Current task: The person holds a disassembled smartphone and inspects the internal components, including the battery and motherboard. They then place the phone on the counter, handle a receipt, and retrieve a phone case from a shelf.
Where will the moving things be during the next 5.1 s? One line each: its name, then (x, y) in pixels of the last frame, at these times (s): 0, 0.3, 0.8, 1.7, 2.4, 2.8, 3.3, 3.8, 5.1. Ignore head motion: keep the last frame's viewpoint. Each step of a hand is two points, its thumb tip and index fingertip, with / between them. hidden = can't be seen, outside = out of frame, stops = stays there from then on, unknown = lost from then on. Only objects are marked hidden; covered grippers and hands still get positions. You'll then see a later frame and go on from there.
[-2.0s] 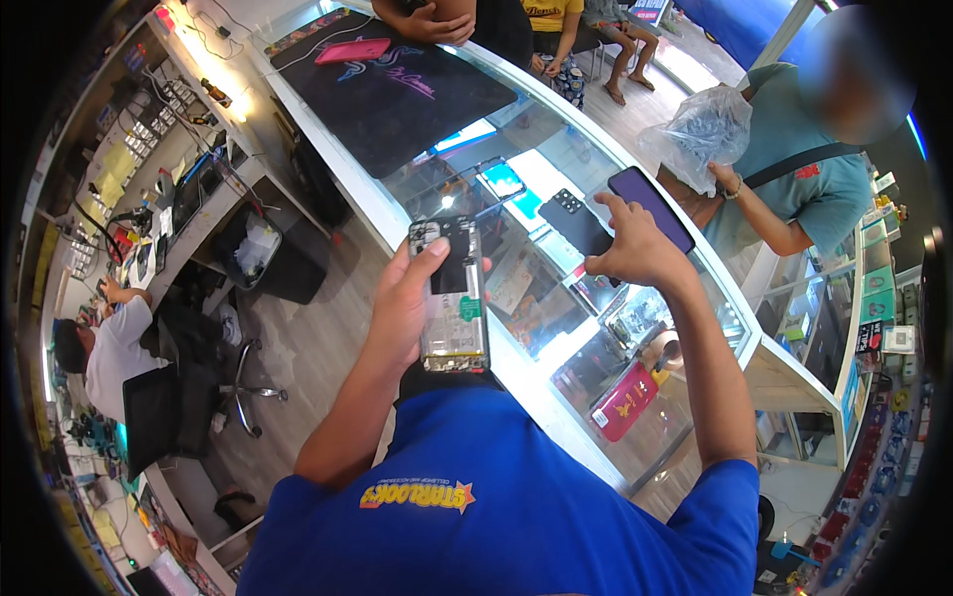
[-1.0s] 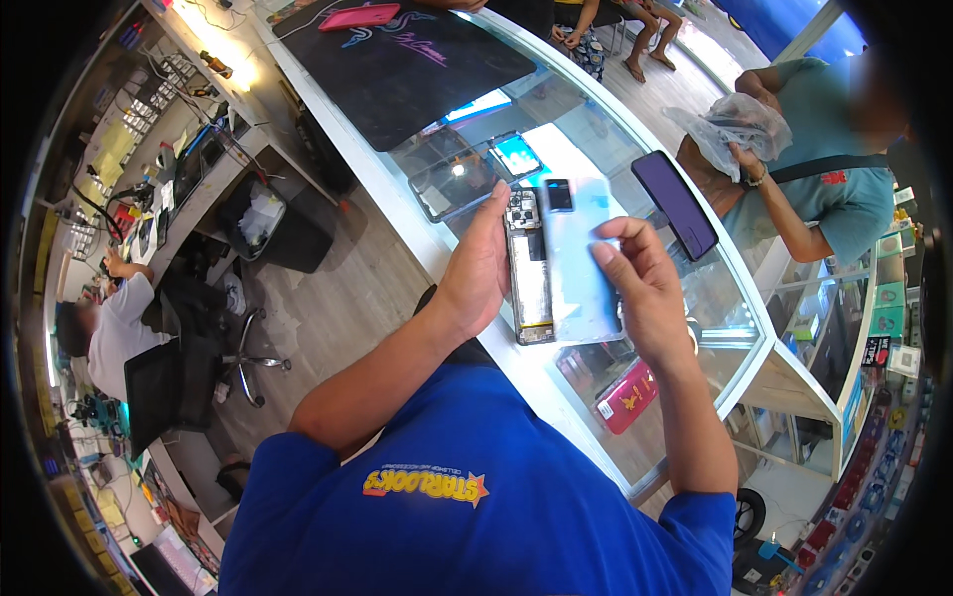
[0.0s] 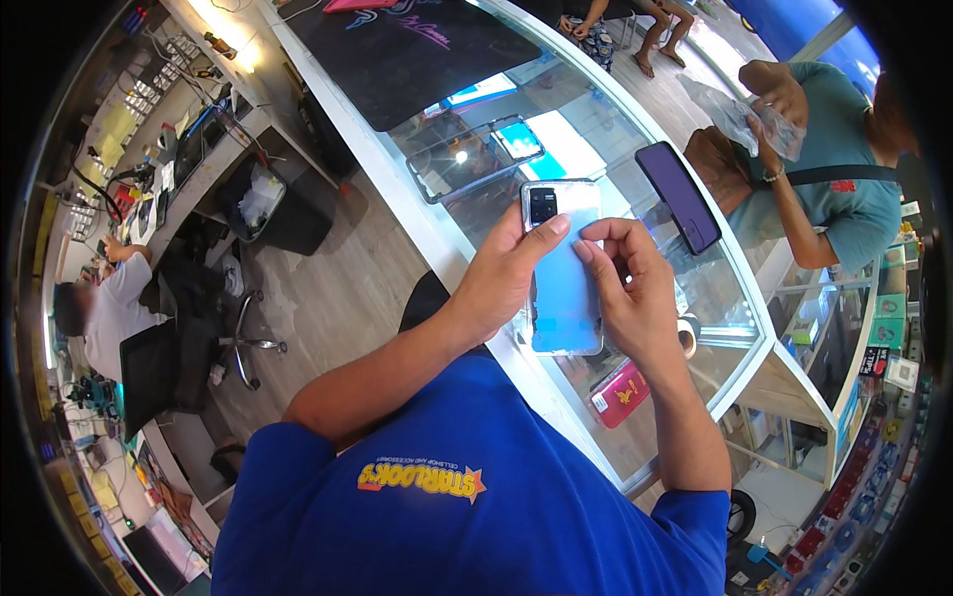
disassembled smartphone: (548, 271) (554, 270) (563, 279) (561, 286) (560, 282) (548, 285) (521, 287) (519, 284) (514, 281)
iridescent blue phone back cover: (564, 268) (565, 267) (575, 278) (574, 285) (676, 259) (675, 307) (624, 302) (615, 298) (602, 301)
black motherboard cover plate: hidden hidden hidden hidden (573, 234) (559, 235) (537, 239) (535, 237) (528, 230)
left hand: (560, 216)/(571, 201) (565, 217)/(577, 202) (582, 233)/(586, 221) (588, 237)/(592, 232) (556, 227)/(575, 226) (549, 230)/(565, 225) (537, 236)/(547, 229) (531, 233)/(541, 228) (524, 229)/(535, 222)
right hand: (584, 249)/(590, 238) (587, 242)/(597, 229) (608, 222)/(611, 195) (611, 222)/(605, 206) (699, 206)/(671, 210) (691, 201)/(654, 226) (622, 219)/(622, 236) (613, 241)/(617, 221) (616, 251)/(618, 232)

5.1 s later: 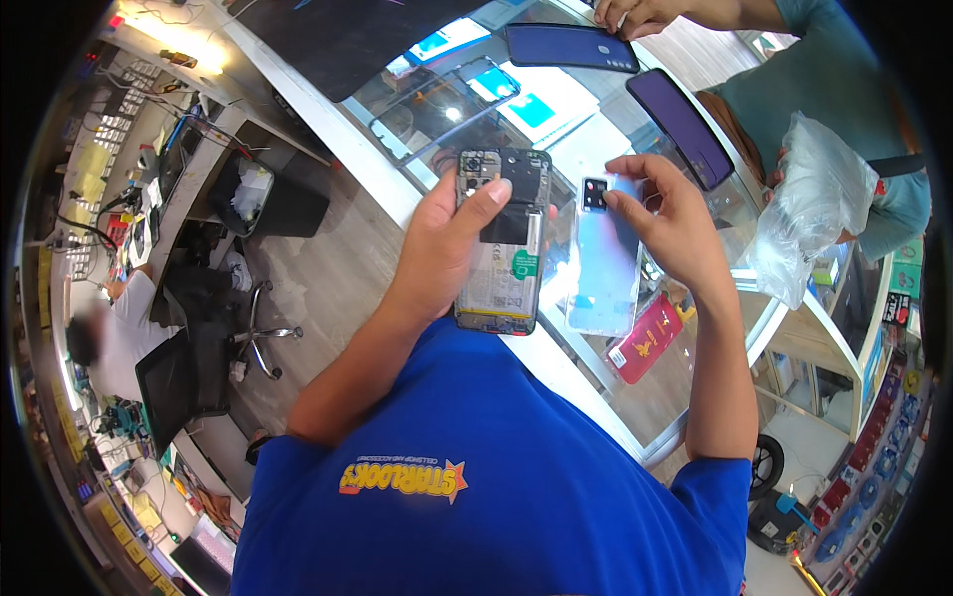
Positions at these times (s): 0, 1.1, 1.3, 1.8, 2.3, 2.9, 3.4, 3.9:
disassembled smartphone: (500, 241) (396, 260) (408, 243) (413, 217) (469, 222) (481, 242) (478, 206) (544, 211)
iridescent blue phone back cover: (606, 253) (602, 275) stops
hollow black phone frame: (445, 109) (453, 99) (477, 74) (617, 140) (596, 157) (596, 170) (580, 122) (521, 96)
black motherboard cover plate: (509, 182) (385, 209) (398, 187) (407, 160) (462, 173) (490, 185) (476, 137) (551, 155)
left hand: (502, 182)/(518, 172) (370, 210)/(394, 192) (389, 188)/(410, 174) (390, 151)/(420, 144) (456, 154)/(490, 131) (492, 168)/(518, 161) (460, 143)/(490, 129) (554, 170)/(557, 158)
right hand: (617, 195)/(617, 173) (502, 125)/(470, 63) (515, 111)/(504, 47) (658, 102)/(627, 78) (630, 126)/(609, 108) (636, 132)/(616, 119) (650, 96)/(642, 76) (586, 86)/(536, 133)

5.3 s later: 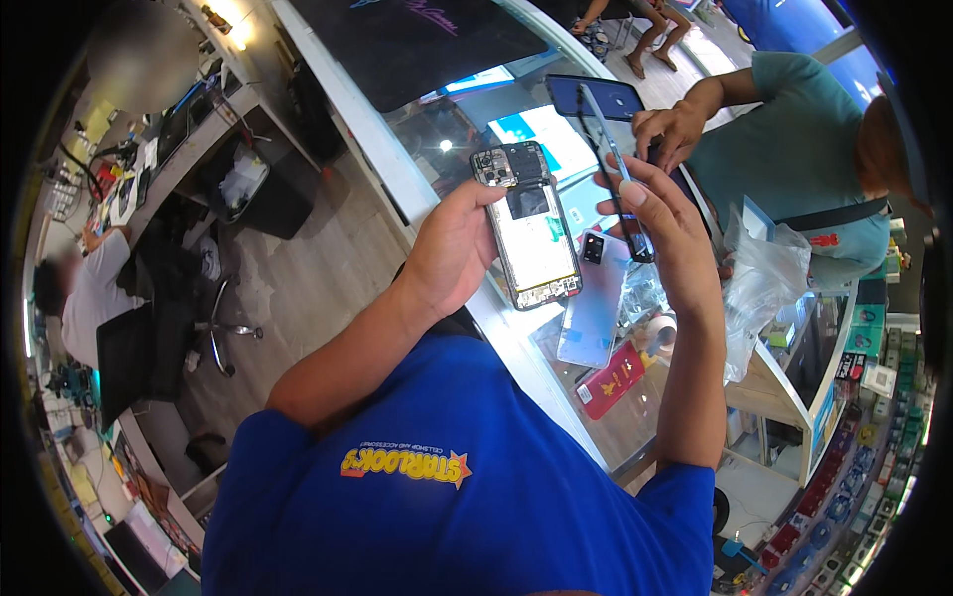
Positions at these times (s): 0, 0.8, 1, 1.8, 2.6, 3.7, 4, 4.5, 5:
disassembled smartphone: (526, 226) (477, 247) (475, 246) (478, 247) (481, 233) (462, 204) (430, 202) (430, 206) (484, 229)
hollow black phone frame: (614, 171) (516, 212) (513, 211) (519, 211) (554, 213) (524, 186) (525, 179) (529, 177) (617, 157)
black motherboard cover plate: (515, 171) (461, 190) (462, 184) (464, 184) (530, 140) hidden hidden hidden hidden
left hand: (494, 185)/(528, 167) (467, 230)/(475, 185) (471, 225)/(479, 178) (469, 222)/(481, 180) (464, 198)/(478, 174) (427, 186)/(455, 158) (397, 194)/(423, 164) (399, 191)/(426, 161) (456, 202)/(474, 168)
right hand: (626, 185)/(612, 162) (483, 216)/(491, 166) (465, 211)/(469, 169) (471, 198)/(471, 161) (561, 119)/(547, 133) (519, 255)/(564, 190) (523, 237)/(554, 180) (539, 241)/(557, 182) (680, 201)/(608, 156)

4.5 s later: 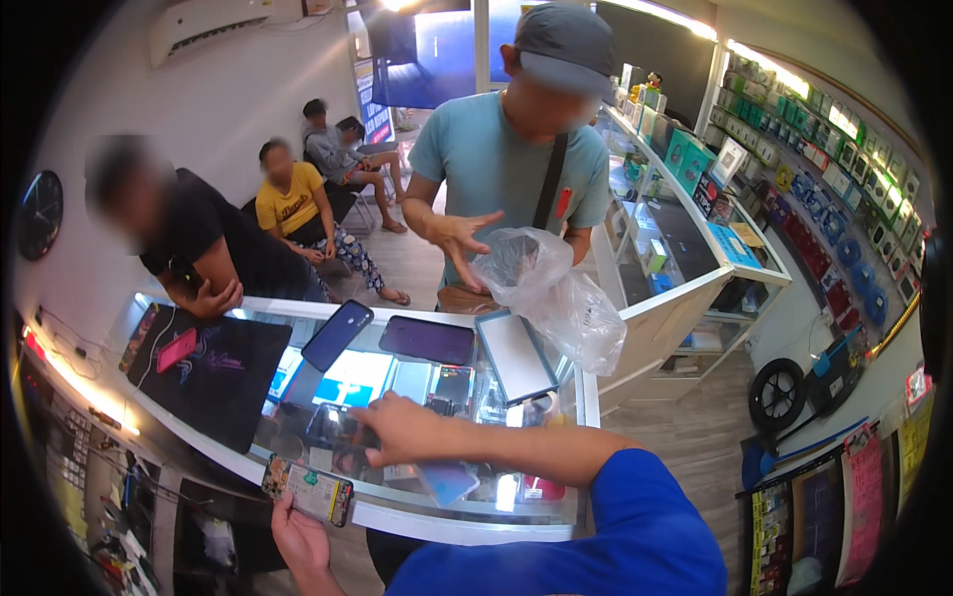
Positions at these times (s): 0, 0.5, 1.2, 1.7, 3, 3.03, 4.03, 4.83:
disassembled smartphone: (308, 490) (337, 482) (335, 481) (337, 475) (312, 447) stops
hollow black phone frame: (340, 428) (352, 378) (338, 431) (348, 419) (381, 407) (381, 407) (381, 407) hidden
yellow paper receipt: hidden hidden hidden hidden (625, 276) (625, 276) (551, 341) (397, 422)
left hand: (286, 495)/(287, 466) (309, 481)/(306, 452) (307, 477)/(310, 450) (308, 472)/(310, 452) (303, 439)/(281, 414) (302, 438)/(282, 413) (392, 439)/(400, 423) (371, 415)/(382, 410)
right hand: (376, 457)/(356, 414) (387, 371)/(352, 380) (362, 411)/(336, 427) (359, 403)/(338, 421) (651, 283)/(650, 277) (655, 285)/(649, 285) (567, 384)/(569, 378) (435, 408)/(428, 378)

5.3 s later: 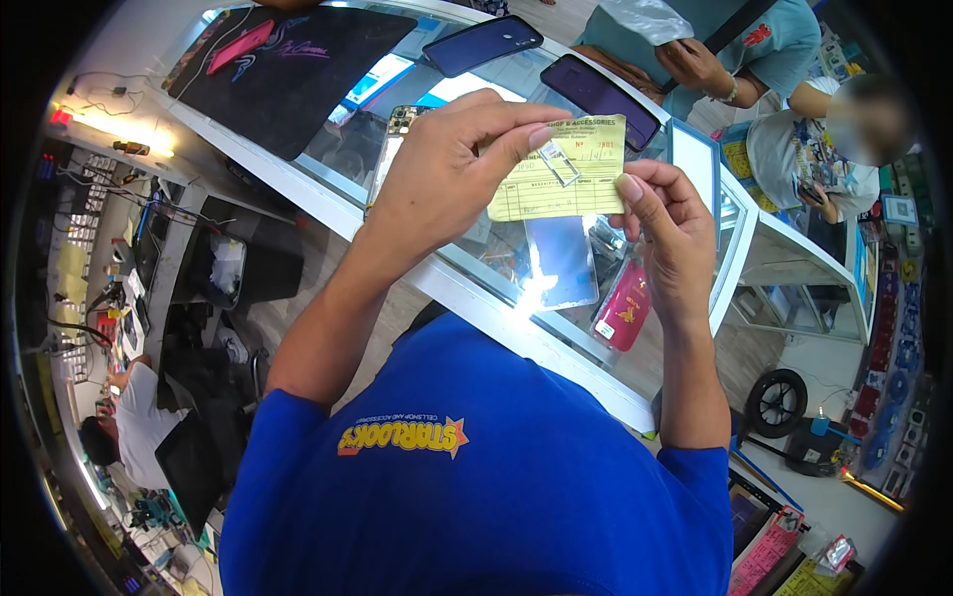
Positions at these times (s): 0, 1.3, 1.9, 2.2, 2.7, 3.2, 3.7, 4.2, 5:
yellow paper receipt: (558, 168) (631, 317) (704, 481) (749, 475) (816, 433) (849, 387) (880, 305) (877, 280) (857, 190)
left hand: (547, 138)/(552, 123) (604, 276)/(595, 266) (710, 471)/(703, 455) (755, 471)/(753, 460) (823, 423)/(818, 418) (845, 382)/(838, 382) (862, 309)/(858, 305) (876, 274)/(873, 272) (865, 193)/(859, 180)
right hand: (630, 182)/(622, 168) (684, 331)/(660, 334) (721, 481)/(718, 458) (748, 477)/(746, 461) (819, 433)/(816, 425) (852, 390)/(846, 390) (880, 307)/(877, 307) (879, 276)/(874, 274) (868, 221)/(865, 222)

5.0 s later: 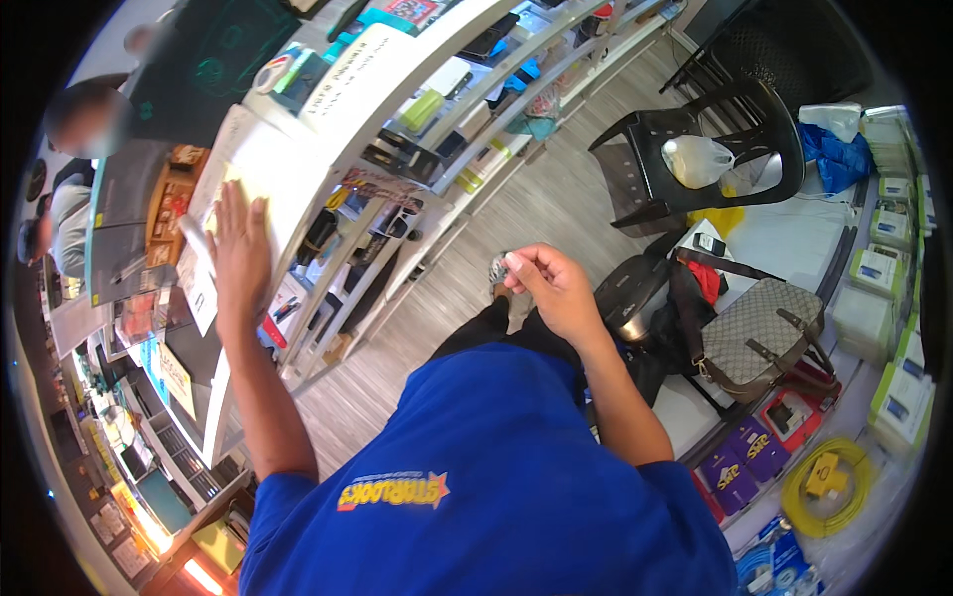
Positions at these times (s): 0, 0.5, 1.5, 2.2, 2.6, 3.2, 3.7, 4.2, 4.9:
black phone with blue clamps: (511, 77) (511, 77) (511, 77) (508, 73) (510, 83) (529, 81) (553, 78) (572, 103) (575, 92)
blue plastic clamp: hidden (495, 85) (495, 85) (495, 85) (498, 90) (531, 96) (563, 87) (562, 101) (530, 56)
left hand: (253, 210)/(230, 188) (462, 339)/(460, 343) (519, 162)/(518, 170) (499, 90)/(497, 102) (500, 89)/(496, 98) (525, 94)/(531, 94) (541, 97)/(562, 101) (552, 99)/(548, 108) (569, 89)/(566, 96)
right hand: (511, 265)/(505, 267) (544, 311)/(547, 314) (558, 183)/(556, 192) (507, 71)/(518, 63) (519, 72)/(526, 71) (568, 74)/(563, 75) (583, 74)/(572, 76) (584, 92)/(575, 99) (590, 89)/(580, 94)

